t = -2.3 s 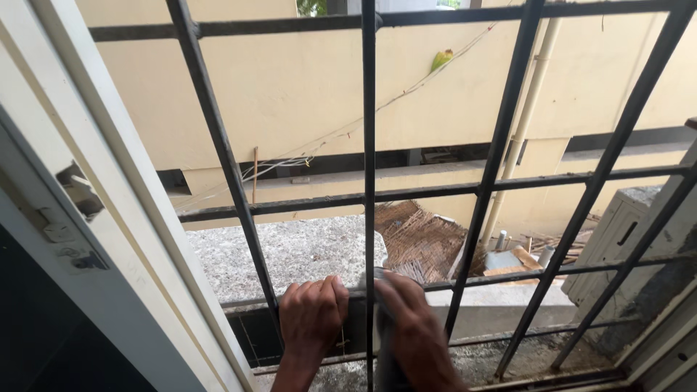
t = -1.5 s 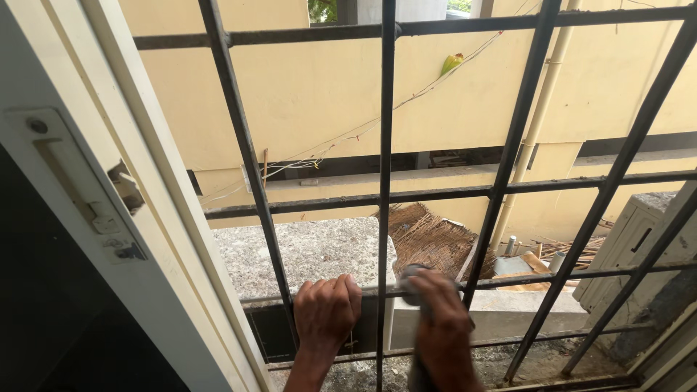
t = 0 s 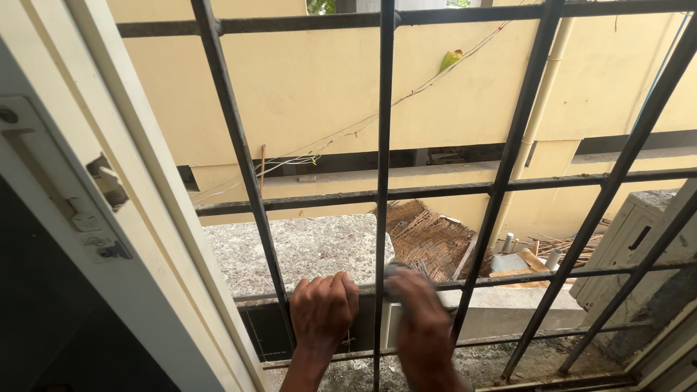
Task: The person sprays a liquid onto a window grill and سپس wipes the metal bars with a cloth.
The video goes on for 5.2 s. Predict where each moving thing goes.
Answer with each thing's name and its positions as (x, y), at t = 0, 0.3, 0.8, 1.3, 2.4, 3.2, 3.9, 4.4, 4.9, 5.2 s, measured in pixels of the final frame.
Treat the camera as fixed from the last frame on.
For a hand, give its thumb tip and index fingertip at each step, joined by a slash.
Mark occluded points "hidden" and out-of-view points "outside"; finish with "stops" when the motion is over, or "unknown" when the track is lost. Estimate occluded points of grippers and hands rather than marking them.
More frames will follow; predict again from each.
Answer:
grey and yellow cloth: (394, 285) (418, 334) (357, 305) (377, 301) (371, 299) (378, 300) (368, 305) (369, 302) (370, 312) (381, 299)
left hand: (344, 273)/(342, 292) (345, 274)/(341, 296) (355, 290)/(348, 300) (361, 294)/(347, 276) (347, 272)/(341, 298) (343, 280)/(341, 303) (344, 288)/(342, 282) (347, 276)/(345, 290) (348, 279)/(346, 282) (343, 277)/(341, 281)
right hand: (407, 298)/(393, 278) (443, 299)/(428, 271) (415, 234)/(406, 227) (392, 238)/(394, 228) (388, 246)/(381, 240) (386, 250)/(381, 234) (385, 260)/(382, 242) (386, 255)/(384, 248) (386, 272)/(383, 255) (394, 238)/(392, 226)

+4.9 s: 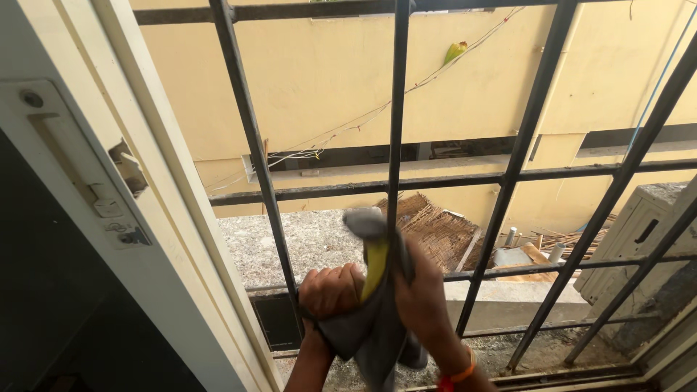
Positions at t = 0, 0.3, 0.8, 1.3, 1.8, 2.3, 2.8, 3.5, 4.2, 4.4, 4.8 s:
grey and yellow cloth: (376, 303) (388, 290) (386, 273) (378, 300) (440, 309) (432, 321) (425, 324) (428, 319) (521, 239) (516, 288) (491, 290)
left hand: (355, 270)/(352, 273) (350, 268)/(348, 272) (353, 263)/(349, 292) (353, 267)/(348, 292) (351, 265)/(347, 295) (350, 263)/(349, 290) (352, 264)/(350, 289) (350, 262)/(347, 290) (353, 267)/(349, 292) (354, 267)/(349, 294) (354, 271)/(349, 300)
right hand: (392, 264)/(389, 247) (401, 230)/(398, 218) (400, 226)/(401, 217) (390, 254)/(393, 233) (457, 294)/(443, 253) (449, 290)/(439, 258) (438, 290)/(419, 260) (430, 291)/(420, 262) (496, 252)/(510, 246) (461, 272)/(462, 256) (503, 243)/(511, 214)

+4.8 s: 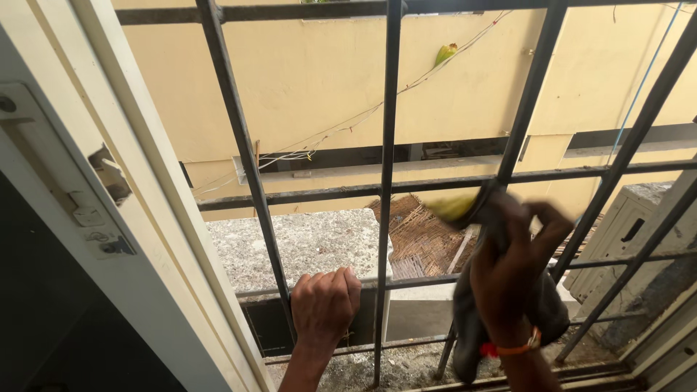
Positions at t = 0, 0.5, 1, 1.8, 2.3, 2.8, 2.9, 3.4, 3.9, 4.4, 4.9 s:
grey and yellow cloth: (485, 285) (495, 351) (516, 385) (461, 254) (453, 277) (447, 292) (443, 306) (424, 283) (404, 319) (419, 316) (420, 316)
right hand: (496, 237)/(503, 208) (526, 315)/(519, 320) (564, 352)/(533, 333) (456, 223)/(480, 211) (478, 209)/(479, 205) (469, 232)/(475, 222) (465, 263)/(474, 244) (404, 307)/(388, 267) (405, 294)/(394, 270) (420, 276)/(408, 263) (429, 280)/(421, 264)

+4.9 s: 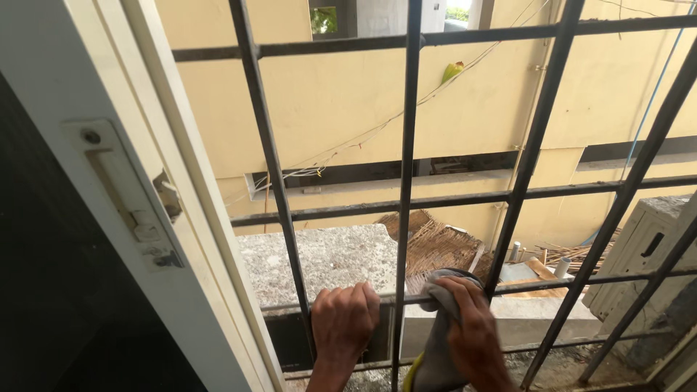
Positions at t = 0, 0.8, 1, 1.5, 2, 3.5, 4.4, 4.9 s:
grey and yellow cloth: (438, 332) (428, 334) (425, 288) (405, 295) (412, 333) (440, 318) (438, 321) (434, 304)
right hand: (446, 295)/(438, 280) (433, 295)/(422, 277) (408, 300)/(404, 284) (397, 308)/(393, 284) (413, 311)/(407, 280) (433, 291)/(433, 274) (441, 297)/(434, 275) (424, 298)/(418, 277)

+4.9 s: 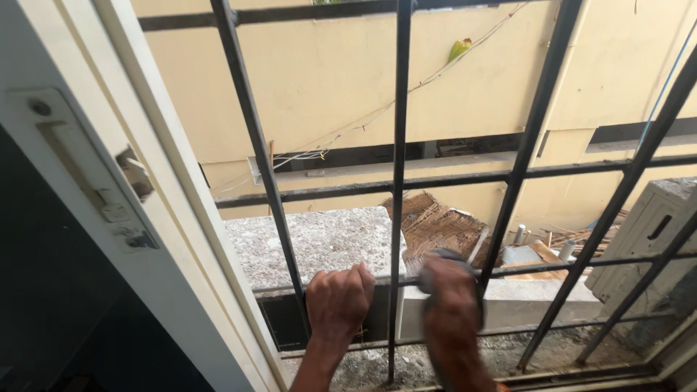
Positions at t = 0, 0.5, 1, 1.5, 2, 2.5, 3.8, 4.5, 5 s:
grey and yellow cloth: (433, 289) (414, 294) (410, 313) (390, 324) (388, 334) (404, 359) (424, 306) (403, 278) (413, 289)
right hand: (423, 283)/(417, 262) (414, 287)/(408, 266) (415, 325)/(420, 305) (397, 334)/(391, 319) (400, 323)/(388, 308) (424, 339)/(412, 322) (440, 299)/(432, 264) (415, 305)/(403, 275) (429, 300)/(423, 266)

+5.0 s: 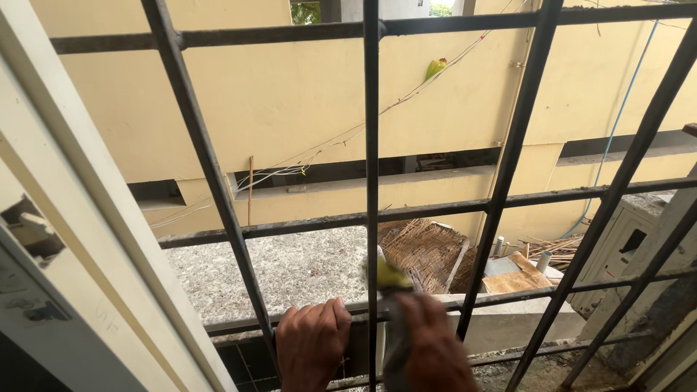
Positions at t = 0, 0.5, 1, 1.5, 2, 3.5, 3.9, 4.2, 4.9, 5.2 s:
grey and yellow cloth: (394, 316) (397, 323) (417, 351) (422, 332) (403, 294) (378, 323) (376, 322) (374, 314) (376, 324) (420, 312)
right hand: (411, 328)/(404, 291) (412, 328)/(406, 283) (441, 335)/(421, 289) (438, 332)/(421, 283) (408, 324)/(397, 291) (386, 305)/(379, 274) (379, 311)/(377, 281) (381, 284)/(376, 252) (379, 325)/(378, 289) (431, 327)/(421, 300)

